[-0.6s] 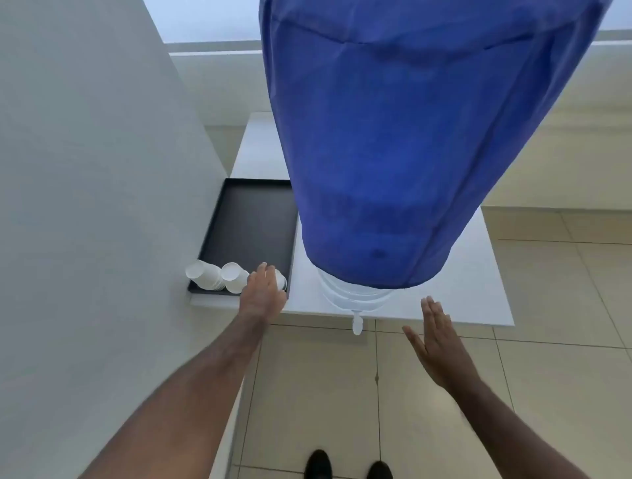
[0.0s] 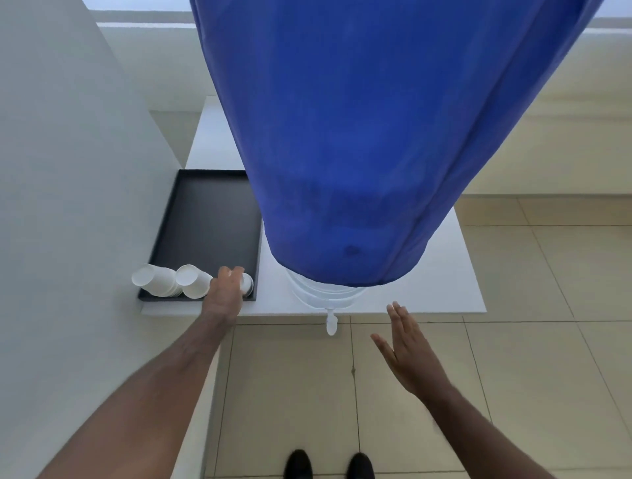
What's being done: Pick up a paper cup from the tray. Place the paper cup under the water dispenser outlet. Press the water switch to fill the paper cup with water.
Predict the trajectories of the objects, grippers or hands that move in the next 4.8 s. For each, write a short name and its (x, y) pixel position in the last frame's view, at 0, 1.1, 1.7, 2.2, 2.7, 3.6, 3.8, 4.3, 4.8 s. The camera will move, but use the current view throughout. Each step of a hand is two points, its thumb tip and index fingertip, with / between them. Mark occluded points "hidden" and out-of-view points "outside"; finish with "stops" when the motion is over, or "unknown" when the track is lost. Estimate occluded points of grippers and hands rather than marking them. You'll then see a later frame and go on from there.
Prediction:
white paper cup: (242, 283) (332, 372) (343, 346) (330, 331) stops
left hand: (230, 292)/(240, 272) (315, 373)/(336, 370) (333, 337)/(331, 320) (334, 332)/(331, 317) (336, 326)/(333, 315) (335, 315)/(334, 310) stops
right hand: (377, 335)/(392, 304) (318, 397)/(334, 355) (331, 361)/(344, 337) (319, 343)/(332, 323) stops

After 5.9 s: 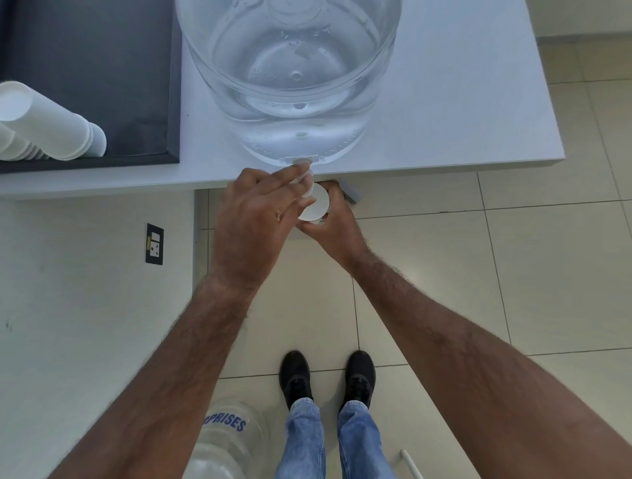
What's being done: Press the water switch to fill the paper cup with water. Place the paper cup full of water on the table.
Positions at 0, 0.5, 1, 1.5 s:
white paper cup: (314, 202) (318, 207) (385, 187) (449, 103)
right hand: (292, 219)/(311, 192) (299, 227)/(321, 196) (361, 209)/(389, 171) (418, 123)/(459, 90)

